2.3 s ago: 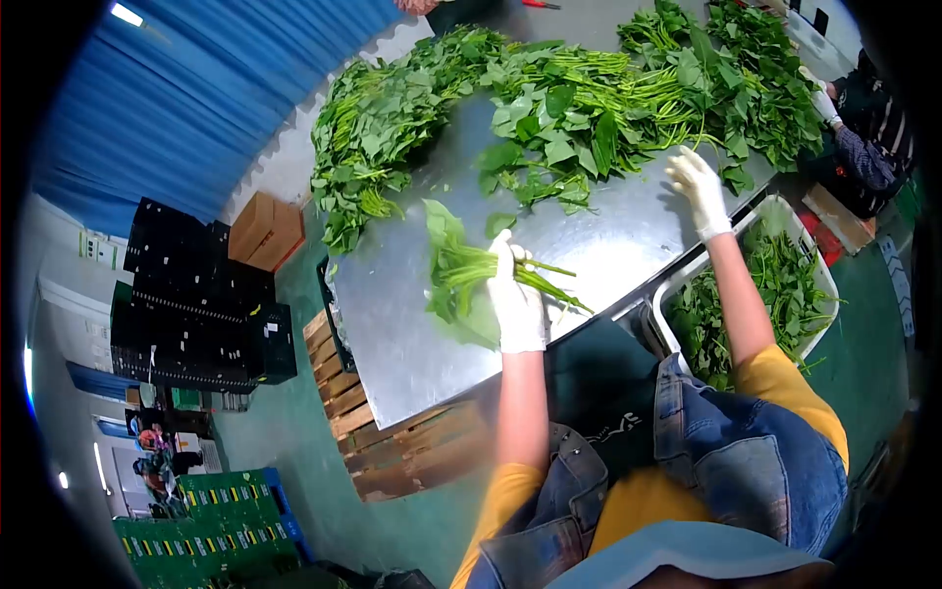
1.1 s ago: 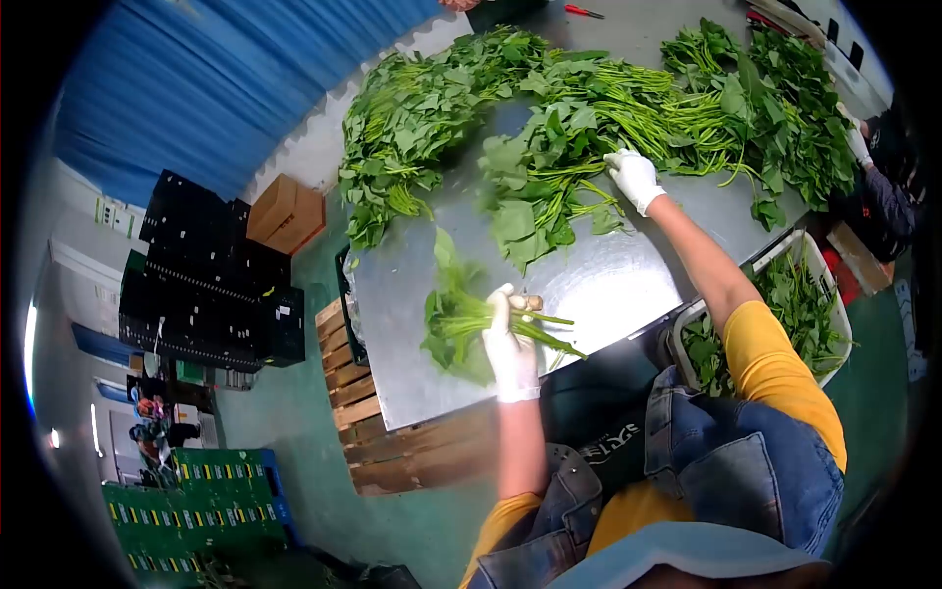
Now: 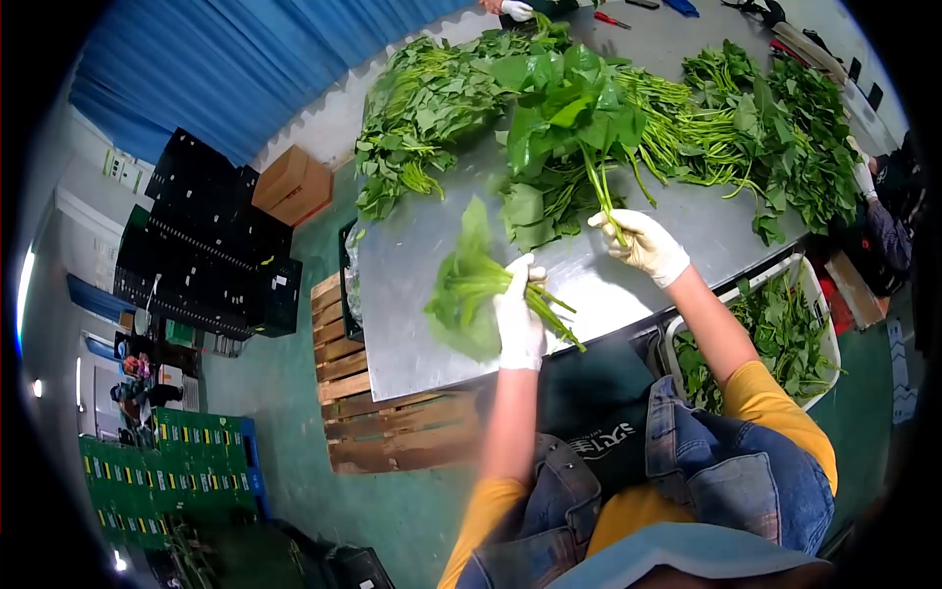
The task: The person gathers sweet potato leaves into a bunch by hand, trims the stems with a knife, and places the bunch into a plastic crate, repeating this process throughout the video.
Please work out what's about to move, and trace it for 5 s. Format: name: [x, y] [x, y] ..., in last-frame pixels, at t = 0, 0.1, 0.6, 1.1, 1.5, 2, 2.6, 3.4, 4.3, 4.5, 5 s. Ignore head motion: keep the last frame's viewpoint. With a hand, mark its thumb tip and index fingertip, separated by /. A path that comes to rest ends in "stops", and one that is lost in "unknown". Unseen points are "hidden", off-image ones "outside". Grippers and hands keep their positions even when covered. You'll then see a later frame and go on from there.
bunch of sweet potato leaves: [483, 286] [484, 272] [508, 251] [458, 266] [541, 247] [533, 257] [543, 253] [518, 241] [427, 303] [437, 294] [450, 301]
sweet potato sprig: [577, 127] [572, 147] [555, 210] hidden hidden hidden hidden hidden hidden hidden hidden
loose handful of sweet potato stems: hidden hidden hidden hidden hidden hidden hidden hidden [535, 169] [541, 128] [570, 184]
left hand: [522, 266]/[528, 260] [536, 257]/[537, 249] [565, 240]/[564, 233] [521, 242]/[518, 248] [591, 263]/[587, 262] [583, 255]/[579, 258] [609, 276]/[606, 265] [538, 261]/[536, 252] [460, 290]/[465, 285] [469, 284]/[475, 276] [473, 285]/[481, 291]
right hand: [613, 213]/[594, 221] [608, 232]/[589, 245] [653, 273]/[642, 270] [811, 257]/[792, 235] [612, 298]/[607, 297] [759, 261]/[746, 251] [616, 293]/[612, 289] [674, 252]/[661, 244] [585, 156]/[581, 142] [593, 154]/[603, 136] [622, 205]/[627, 191]

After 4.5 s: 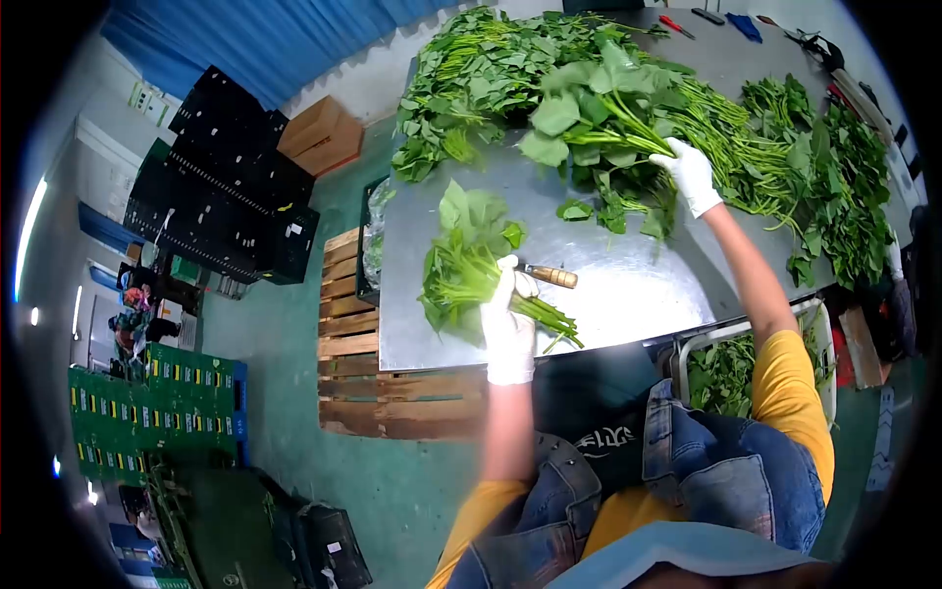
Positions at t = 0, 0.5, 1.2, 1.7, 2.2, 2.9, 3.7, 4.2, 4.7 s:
bunch of sweet potato leaves: [474, 274] [488, 284] [488, 284] [537, 249] [577, 229] [533, 270] [511, 278] [556, 283] [502, 252]
loose handful of sweet potato stems: [606, 121] [629, 186] [621, 206] stops
sweet potato sprig: hidden hidden [689, 123] [670, 134] [639, 174] hidden hidden hidden hidden
left hand: [511, 268]/[517, 262] [516, 271]/[523, 278] [524, 277]/[530, 266] [596, 250]/[593, 237] [647, 255]/[637, 241] [603, 297]/[599, 287] [580, 314]/[556, 299] [617, 293]/[622, 295] [544, 256]/[552, 257]
right hand: [652, 158]/[665, 142] [670, 215]/[676, 202] [688, 184]/[684, 191] [662, 239]/[668, 239] [666, 279]/[672, 275] [671, 318]/[663, 289] [585, 309]/[577, 299] [692, 303]/[685, 289] [786, 312]/[771, 292]

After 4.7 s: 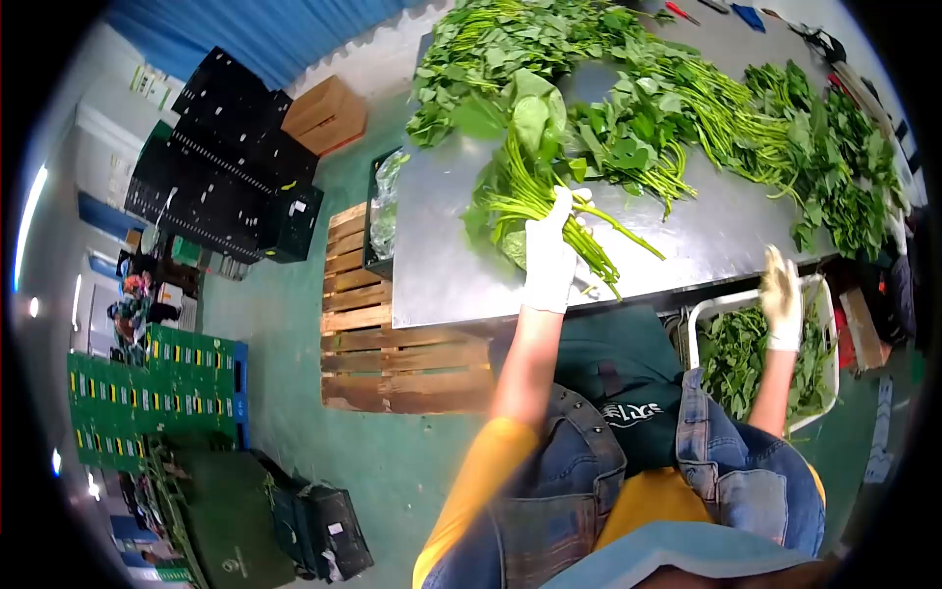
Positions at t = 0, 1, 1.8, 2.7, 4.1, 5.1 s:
bunch of sweet potato leaves: [527, 191] [507, 195] [493, 241] [536, 219] [563, 210] [512, 217]
left hand: [568, 195]/[574, 198] [541, 209]/[547, 203] [520, 223]/[525, 215] [590, 226]/[583, 216] [616, 218]/[606, 208] [555, 198]/[548, 193]
right hand: [793, 267]/[777, 250] [631, 233]/[623, 223] [689, 181]/[675, 181] [664, 220]/[642, 226] [731, 231]/[723, 224] [673, 183]/[660, 190]

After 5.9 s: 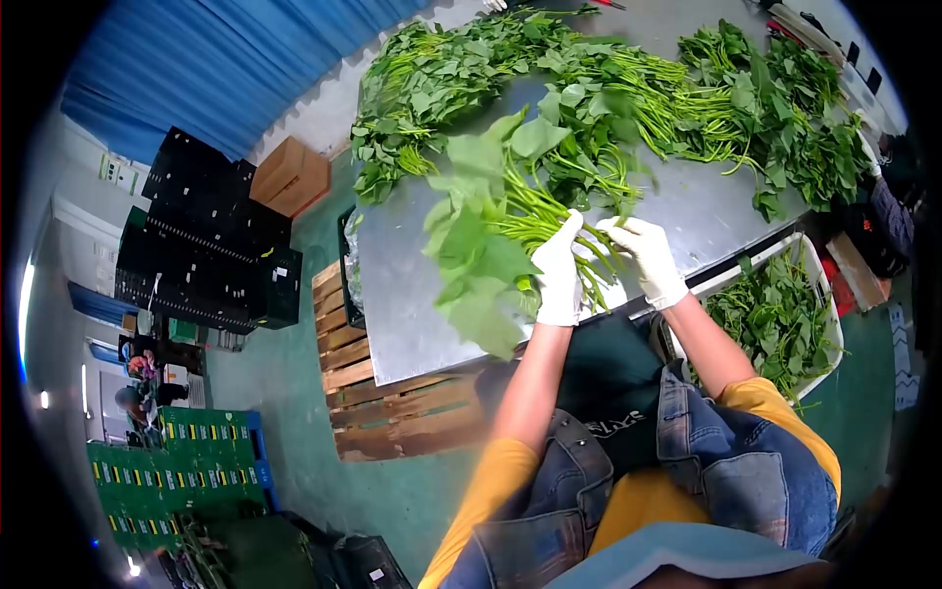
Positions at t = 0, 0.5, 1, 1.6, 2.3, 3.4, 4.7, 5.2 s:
bunch of sweet potato leaves: [518, 224] [457, 244] [465, 244] [501, 219] [477, 220] [458, 226] [501, 221] [516, 224]
sweet potato sprig: hidden hidden [611, 104] [542, 135] hidden hidden hidden hidden
left hand: [567, 218]/[567, 215] [485, 234]/[477, 222] [493, 232]/[491, 224] [568, 207]/[560, 198] [540, 218]/[534, 211] [490, 224]/[490, 216] [560, 203]/[550, 200] [562, 212]/[560, 210]
right hand: [614, 232]/[606, 227] [631, 186]/[630, 177] [610, 158]/[603, 162] [594, 223]/[601, 220] [687, 192]/[680, 184] [639, 200]/[644, 184] [616, 253]/[609, 241] [625, 261]/[615, 248]

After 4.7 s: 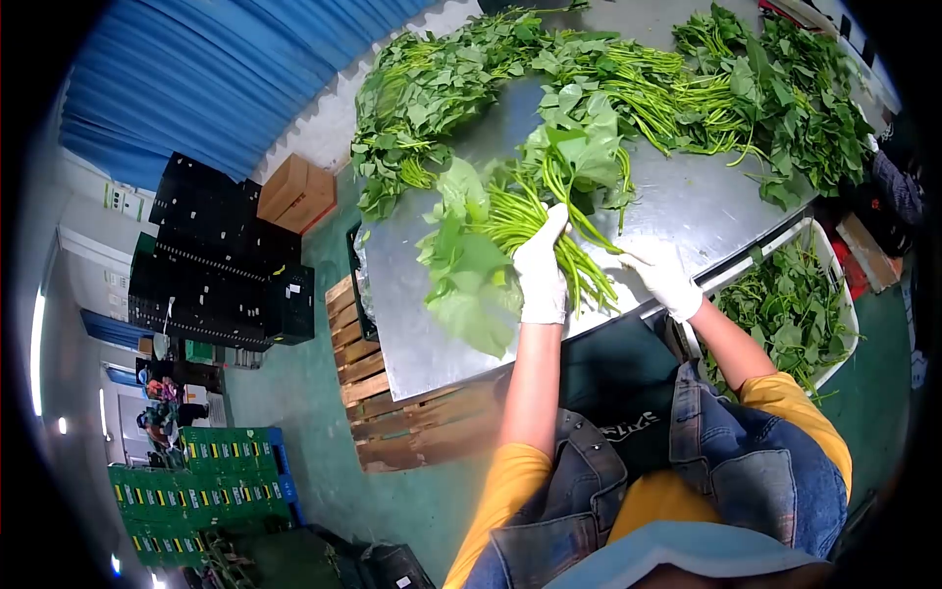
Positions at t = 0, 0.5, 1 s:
bunch of sweet potato leaves: [503, 236] [520, 237] [551, 222]
left hand: [562, 213]/[552, 210] [565, 222]/[563, 219] [613, 230]/[621, 235]
right hand: [623, 258]/[616, 247] [633, 266]/[622, 254] [610, 238]/[595, 228]

